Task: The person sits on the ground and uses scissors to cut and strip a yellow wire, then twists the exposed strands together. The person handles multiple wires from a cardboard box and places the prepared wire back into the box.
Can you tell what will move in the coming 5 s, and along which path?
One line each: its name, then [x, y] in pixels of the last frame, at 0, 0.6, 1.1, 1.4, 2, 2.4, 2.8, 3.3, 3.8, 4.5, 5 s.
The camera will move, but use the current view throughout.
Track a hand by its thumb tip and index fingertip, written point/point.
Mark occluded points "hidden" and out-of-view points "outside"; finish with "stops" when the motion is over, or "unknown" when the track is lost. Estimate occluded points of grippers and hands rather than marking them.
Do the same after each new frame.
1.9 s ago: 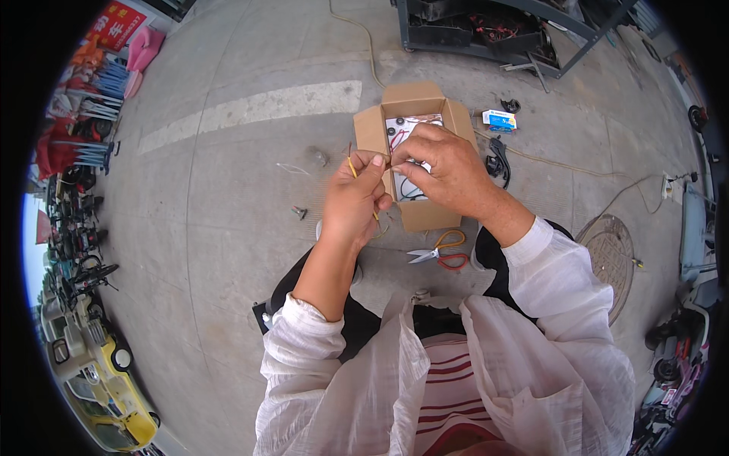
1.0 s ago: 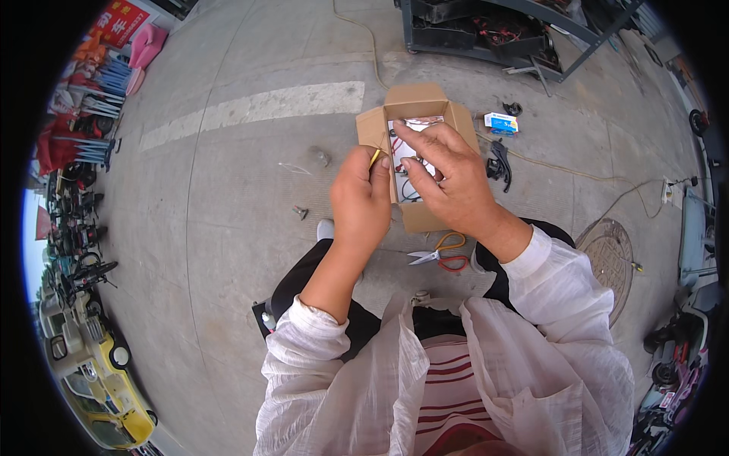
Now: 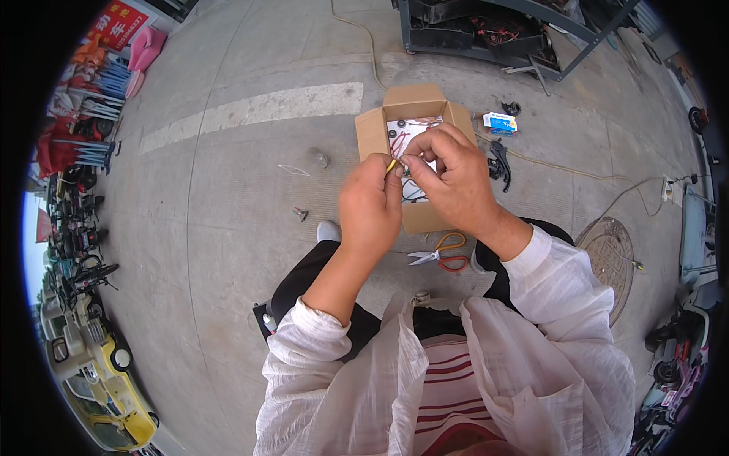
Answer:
yellow wire: [391, 166] [391, 172] [362, 169] [364, 168] [363, 169] [364, 167] [366, 155] [369, 154] [391, 162] [360, 165] [369, 166]
left hand: [399, 168]/[391, 168] [398, 171]/[389, 175] [379, 158]/[382, 165] [381, 161]/[381, 168] [378, 160]/[380, 169] [386, 166]/[385, 169] [373, 164]/[368, 164] [376, 164]/[371, 163] [396, 174]/[391, 172] [378, 157]/[379, 163] [390, 163]/[391, 167]
right hand: [411, 160]/[417, 157] [459, 95]/[464, 93] [399, 165]/[399, 156] [398, 162]/[403, 155] [395, 169]/[399, 161] [400, 166]/[403, 158] [402, 159]/[391, 125] [401, 170]/[391, 140] [406, 158]/[412, 154] [409, 168]/[412, 162] [406, 163]/[407, 155]

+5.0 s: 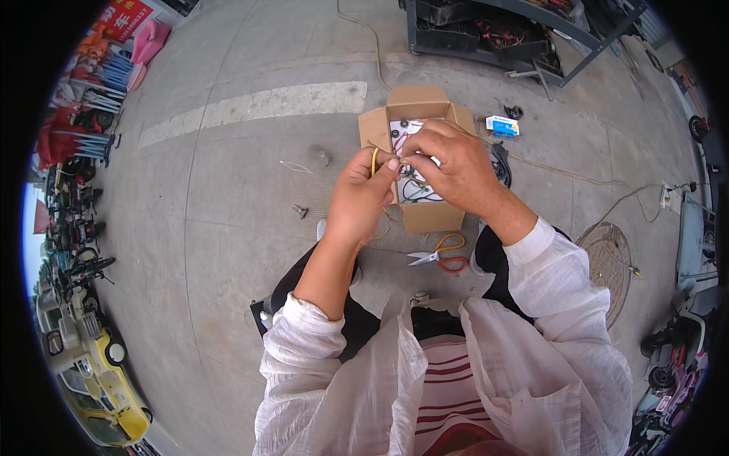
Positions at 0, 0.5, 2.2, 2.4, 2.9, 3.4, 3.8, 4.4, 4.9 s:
yellow wire: [374, 162] [385, 156] [408, 181] [420, 204] [364, 170] [367, 171] [386, 175] [396, 177] [355, 170]
left hand: [394, 160]/[396, 164] [394, 159]/[390, 161] [420, 183]/[415, 175] [434, 203]/[428, 203] [391, 157]/[394, 165] [393, 161]/[393, 168] [403, 168]/[396, 163] [407, 175]/[398, 172] [376, 157]/[379, 164]
right hand: [412, 160]/[412, 152] [412, 157]/[399, 127] [418, 169]/[419, 159] [486, 95]/[493, 87] [410, 165]/[409, 157] [410, 161]/[407, 155] [411, 170]/[386, 147] [414, 171]/[412, 164] [448, 137]/[450, 130]

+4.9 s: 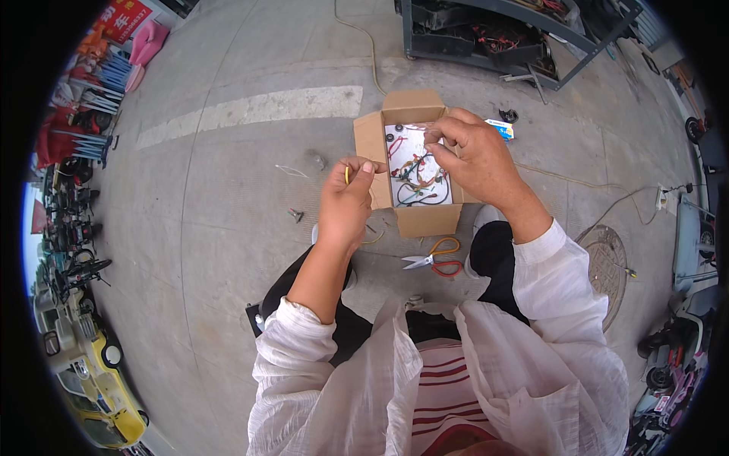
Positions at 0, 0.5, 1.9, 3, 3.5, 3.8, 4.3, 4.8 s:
yellow wire: [347, 174] [365, 177] [388, 182] [369, 176] [372, 175] [377, 178] [342, 173] [362, 175]
left hand: [369, 162]/[372, 169] [388, 167]/[386, 175] [397, 175]/[391, 176] [389, 169]/[384, 173] [377, 166]/[373, 168] [379, 171]/[375, 169] [358, 159]/[360, 166] [386, 162]/[385, 169]
right hand: [440, 142]/[441, 135] [402, 167]/[403, 159] [436, 125]/[440, 121] [405, 159]/[399, 142] [403, 177]/[389, 155] [402, 176]/[399, 169] [482, 93]/[486, 91] [401, 166]/[404, 157]

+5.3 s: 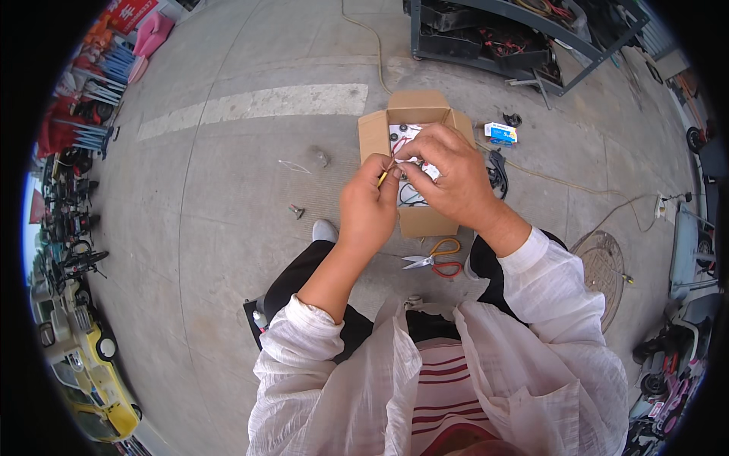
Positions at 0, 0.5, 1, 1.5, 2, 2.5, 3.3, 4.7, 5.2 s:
yellow wire: [383, 178] [391, 174] [342, 167] [369, 170] [372, 170] [384, 177] [385, 176] [358, 169] [368, 173]
left hand: [398, 171]/[394, 169] [401, 174]/[396, 168] [361, 155]/[364, 163] [389, 160]/[390, 165] [395, 168]/[395, 174] [404, 177]/[404, 179] [394, 171]/[395, 169] [381, 160]/[384, 165] [391, 166]/[391, 172]
right hand: [412, 166]/[408, 156] [409, 171]/[414, 162] [468, 122]/[472, 117] [406, 170]/[410, 162] [408, 168]/[408, 156] [416, 176]/[419, 167] [408, 170]/[397, 146] [424, 163]/[425, 156] [403, 169]/[407, 160]

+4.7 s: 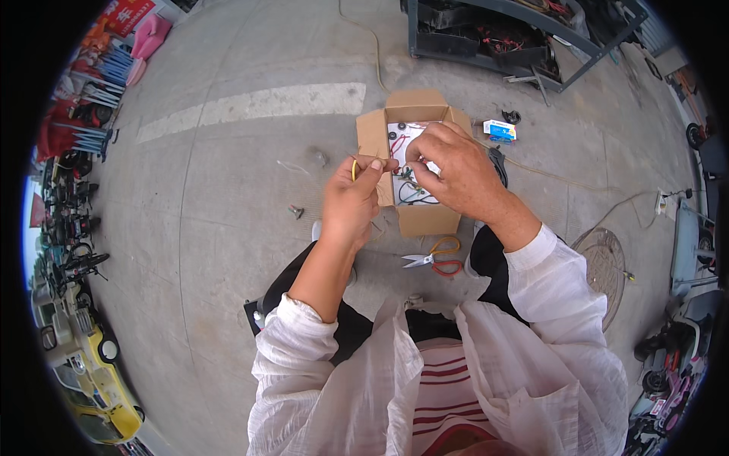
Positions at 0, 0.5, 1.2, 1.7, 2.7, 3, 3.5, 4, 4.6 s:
yellow wire: [354, 170] [363, 173] [374, 175] [385, 181] [375, 178] stops
left hand: [376, 160]/[380, 165] [387, 166]/[387, 172] [381, 164]/[374, 165] [390, 173]/[383, 171] [391, 169]/[391, 174] [387, 170]/[383, 171] [378, 165]/[374, 167] stops
right hand: [420, 163]/[421, 155] [399, 169]/[403, 159] [405, 174]/[393, 149] [416, 162]/[419, 156] [409, 162]/[402, 144] [405, 173]/[391, 149] [403, 183]/[395, 151] [402, 185]/[396, 157] [402, 179]/[397, 149]

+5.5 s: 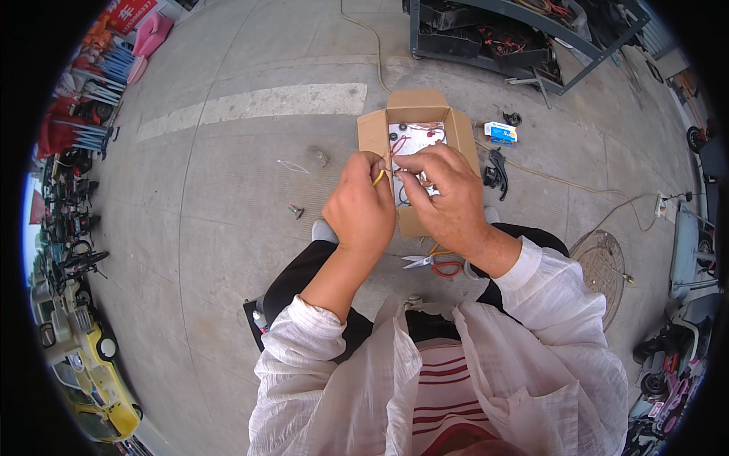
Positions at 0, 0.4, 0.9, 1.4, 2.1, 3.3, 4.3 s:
yellow wire: [379, 177] [385, 180] [387, 178] [360, 170] [378, 174] [388, 174] [370, 174]
left hand: [379, 169]/[375, 165] [385, 173]/[382, 167] [394, 171]/[388, 167] [384, 159]/[386, 164] [387, 166]/[380, 169] [393, 169]/[386, 166] [392, 164]/[391, 168]
right hand: [407, 177]/[402, 160] [408, 173]/[408, 169] [419, 156]/[421, 151] [416, 167]/[417, 160] [410, 165]/[397, 144] [421, 149]/[427, 143] [408, 161]/[409, 153]

